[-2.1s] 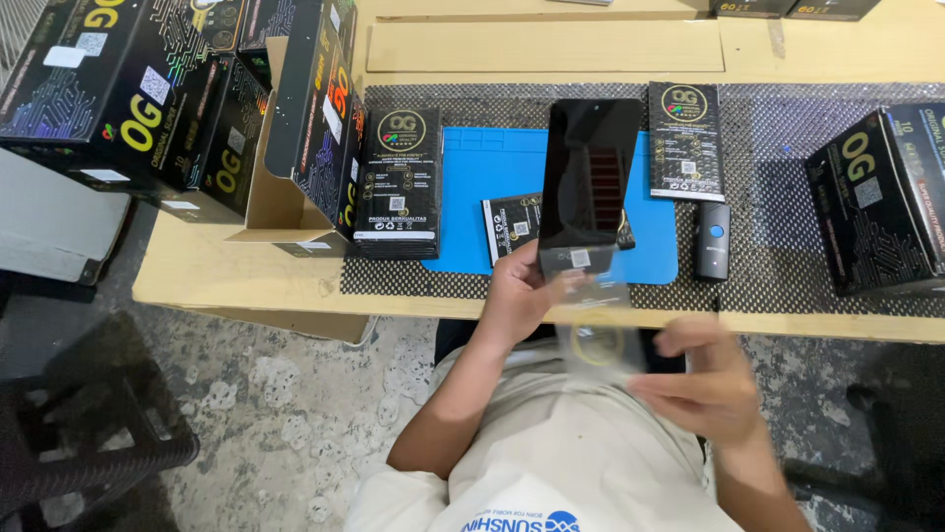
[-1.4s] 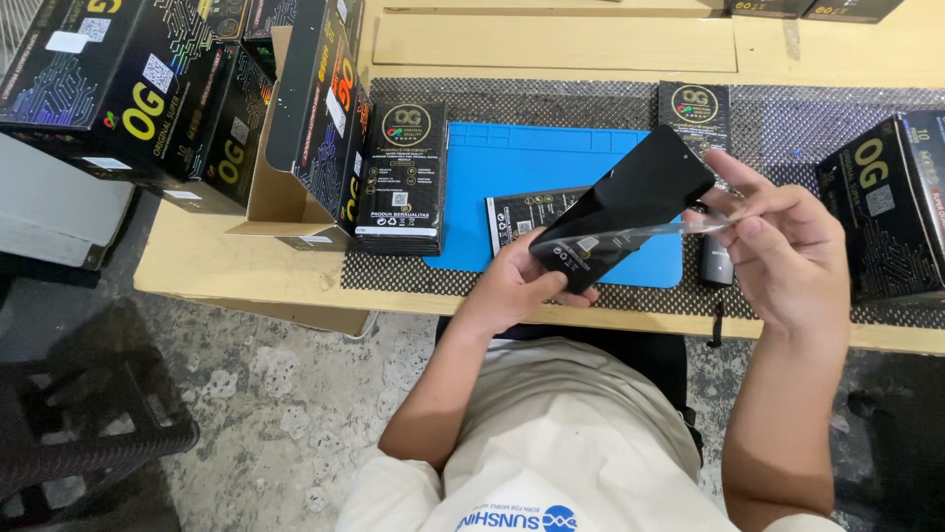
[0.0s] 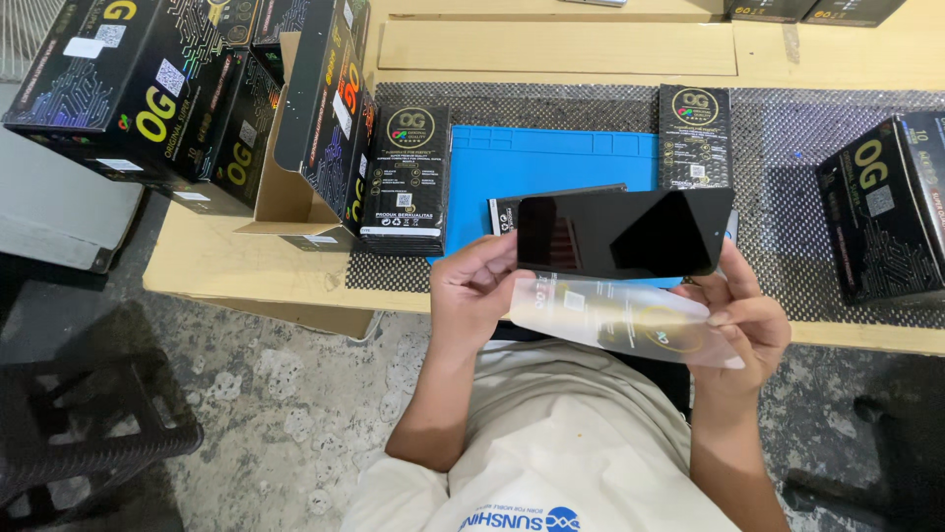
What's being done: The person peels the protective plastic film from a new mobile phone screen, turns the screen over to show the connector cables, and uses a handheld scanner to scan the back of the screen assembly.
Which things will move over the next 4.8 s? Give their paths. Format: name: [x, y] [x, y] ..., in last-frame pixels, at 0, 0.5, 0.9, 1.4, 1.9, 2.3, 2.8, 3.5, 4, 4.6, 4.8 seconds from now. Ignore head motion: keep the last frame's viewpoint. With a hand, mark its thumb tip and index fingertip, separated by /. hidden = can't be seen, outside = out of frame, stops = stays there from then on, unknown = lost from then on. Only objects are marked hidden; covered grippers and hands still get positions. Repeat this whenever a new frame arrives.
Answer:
phone screen assembly with flex cable: [623, 233] [626, 242] [625, 239] [623, 238] [619, 237] [614, 238] [618, 238] [616, 234] [605, 231] stops
clear printed protective film: [623, 318] [623, 327] [614, 322] [601, 316] [601, 314] [607, 318] [607, 311] [604, 308] [603, 303] [603, 233] [601, 231]
left hand: [529, 277]/[513, 234] [529, 284]/[512, 239] [526, 274]/[513, 234] [521, 266]/[510, 230] [522, 267]/[517, 227] [517, 276]/[505, 237] [522, 266]/[515, 234] [520, 259]/[513, 226] [515, 264]/[507, 228] [526, 263]/[523, 215] [518, 258]/[520, 213]
right hand: [728, 322]/[716, 325] [732, 333]/[720, 332] [729, 334]/[715, 332] [720, 339]/[707, 335] [716, 332]/[706, 333] [716, 327]/[706, 329] [719, 330]/[708, 332] [711, 331]/[701, 329] [708, 317]/[699, 316] [726, 263]/[730, 250] [715, 259]/[718, 245]

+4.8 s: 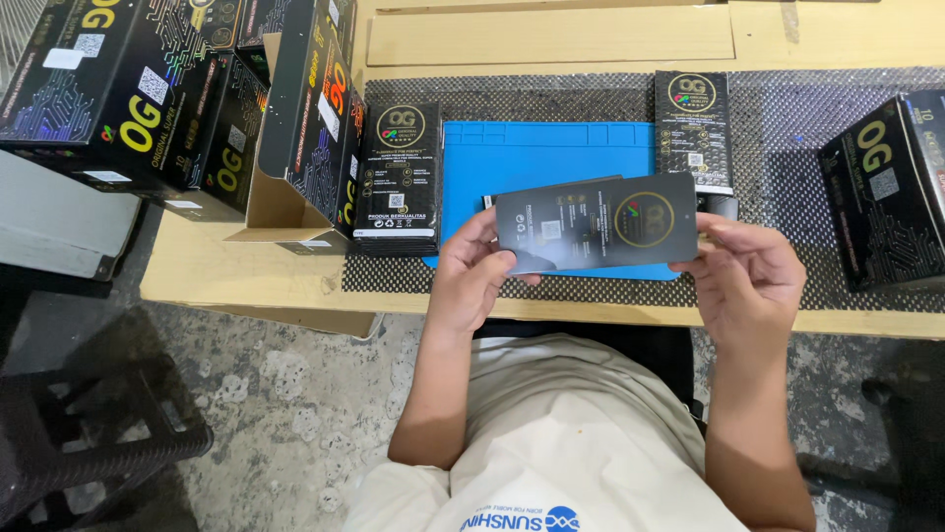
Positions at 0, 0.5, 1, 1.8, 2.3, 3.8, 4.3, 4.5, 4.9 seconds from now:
phone screen assembly with flex cable: [596, 223] [604, 226] [621, 211] [660, 185] [639, 194] [652, 274] [625, 241] [616, 199] [626, 202]
clear printed protective film: [596, 223] [604, 226] [624, 211] [663, 173] [641, 168] [675, 207] [625, 238] [616, 199] [626, 202]
left hand: [512, 254]/[513, 208] [506, 217]/[520, 196] [528, 208]/[538, 192] [547, 174]/[557, 149] [538, 178]/[548, 155] [556, 230]/[575, 220] [528, 208]/[547, 194] [523, 198]/[536, 176] [542, 233]/[549, 205]
right hand: [714, 248]/[716, 233] [711, 243]/[711, 248] [733, 214]/[733, 218] [807, 154]/[812, 152] [773, 144]/[782, 150] [810, 129]/[822, 146] [799, 325]/[805, 314] [749, 328]/[750, 334] [576, 332]/[568, 246]

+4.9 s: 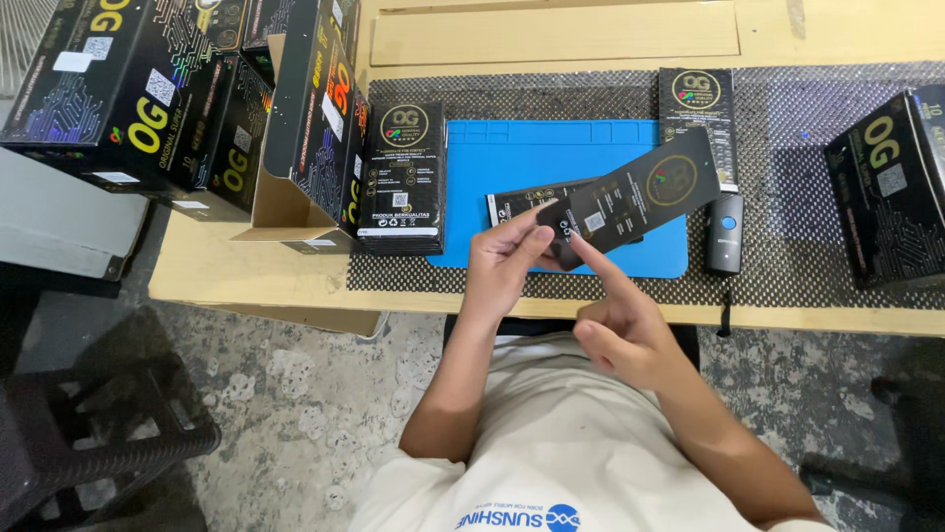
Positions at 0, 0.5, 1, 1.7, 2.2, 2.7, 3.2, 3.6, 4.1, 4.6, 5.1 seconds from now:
phone screen assembly with flex cable: [632, 199] [630, 204] [613, 154] [600, 154] [599, 155] [604, 155] [623, 159] [623, 157] [585, 145] [586, 131] [612, 114]
clear printed protective film: [632, 199] [630, 204] [613, 154] [600, 154] [599, 155] [604, 155] [623, 159] [623, 157] hidden hidden hidden
left hand: [548, 232]/[555, 203] [545, 241]/[549, 211] [539, 234]/[533, 208] [550, 232]/[551, 209] [543, 229]/[547, 201] [555, 231]/[558, 207] [595, 244]/[561, 183] [632, 249]/[596, 176] [564, 209]/[596, 160] [588, 254]/[595, 151] [603, 227]/[637, 118]
right hand: [583, 330]/[574, 244] [681, 266]/[682, 190] [656, 262]/[646, 209] [580, 220]/[600, 195] [566, 235]/[600, 190] [594, 229]/[607, 188] [606, 237]/[628, 188] [600, 244]/[622, 200] [583, 259]/[597, 226] [639, 255]/[669, 254] [629, 228]/[618, 235]

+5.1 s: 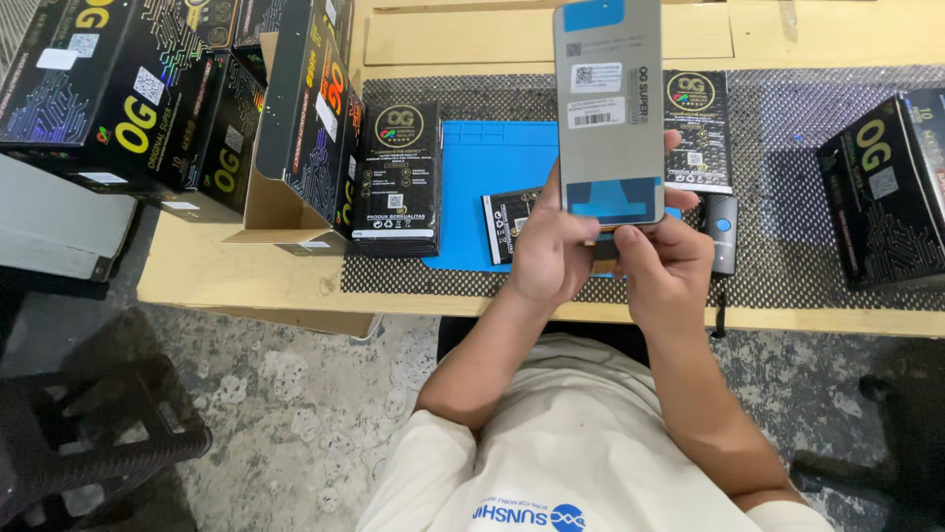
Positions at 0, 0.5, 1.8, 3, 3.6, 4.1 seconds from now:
phone screen assembly with flex cable: [610, 114] [622, 124] [606, 120] [574, 114] [553, 101] [580, 122]
left hand: [601, 228]/[635, 119] [602, 196]/[653, 126] [585, 197]/[638, 134] [558, 185]/[603, 126] [541, 169]/[579, 114] [568, 184]/[603, 130]
right hand: [626, 228]/[615, 235] [656, 244]/[656, 290] [631, 245]/[627, 286] [581, 273]/[581, 295] [590, 335]/[586, 330] [618, 288]/[617, 279]

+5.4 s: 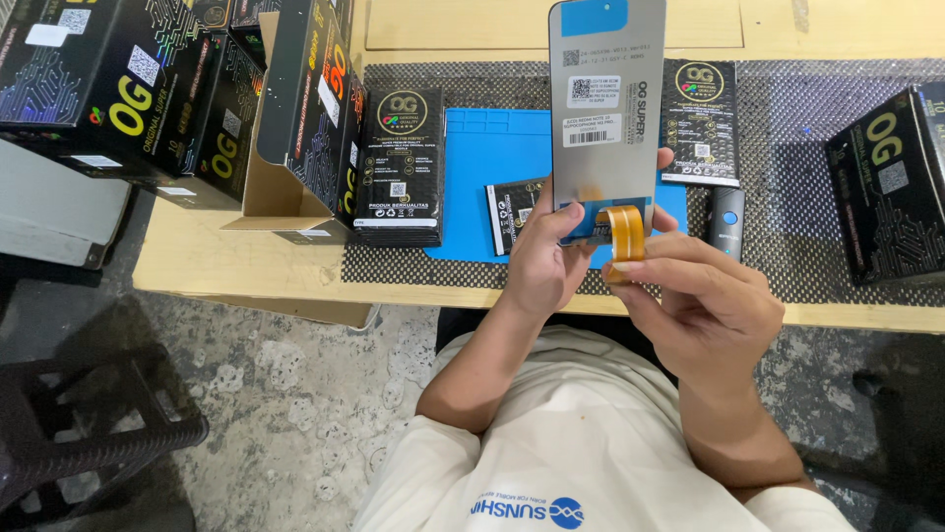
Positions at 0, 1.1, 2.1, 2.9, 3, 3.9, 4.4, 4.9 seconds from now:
phone screen assembly with flex cable: [605, 120] [611, 123] [631, 132] [627, 136] [635, 140] [616, 153] [597, 138] [622, 182]
left hand: [585, 199]/[638, 143] [623, 240]/[627, 151] [611, 248]/[612, 186] [623, 224]/[627, 160] [624, 228]/[620, 159] [611, 205]/[622, 178] [589, 222]/[628, 140] [592, 260]/[647, 159]
right hand: [611, 279]/[627, 272] [682, 254]/[670, 199] [657, 244]/[701, 177] [605, 253]/[686, 188] [610, 262]/[680, 190] [630, 201]/[622, 165] [606, 216]/[594, 202] [631, 221]/[621, 196]

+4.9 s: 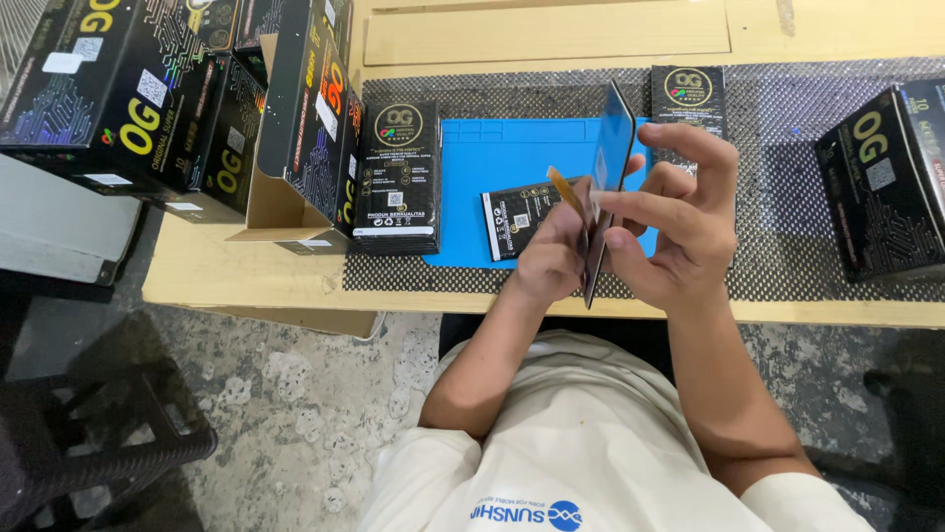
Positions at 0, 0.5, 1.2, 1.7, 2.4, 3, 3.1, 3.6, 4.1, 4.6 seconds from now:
phone screen assembly with flex cable: [607, 185] [611, 207] [597, 177] [594, 155] [626, 147] [616, 150] [616, 150] [614, 183] [597, 218] [601, 239]
left hand: [583, 262]/[632, 162] [580, 278]/[627, 216] [585, 259]/[628, 156] [582, 244]/[600, 155] [637, 256]/[625, 155] [640, 256]/[652, 218] [640, 259]/[652, 225] [637, 265]/[642, 258] [607, 256]/[610, 262] [605, 285]/[608, 293]
right hand: [614, 221]/[604, 198] [620, 238]/[631, 139] [610, 174]/[626, 102] [623, 161]/[613, 115] [624, 174]/[617, 136] [620, 182]/[598, 142] [619, 188]/[599, 139] [617, 220]/[600, 139] [597, 247]/[595, 164] [595, 257]/[602, 184]

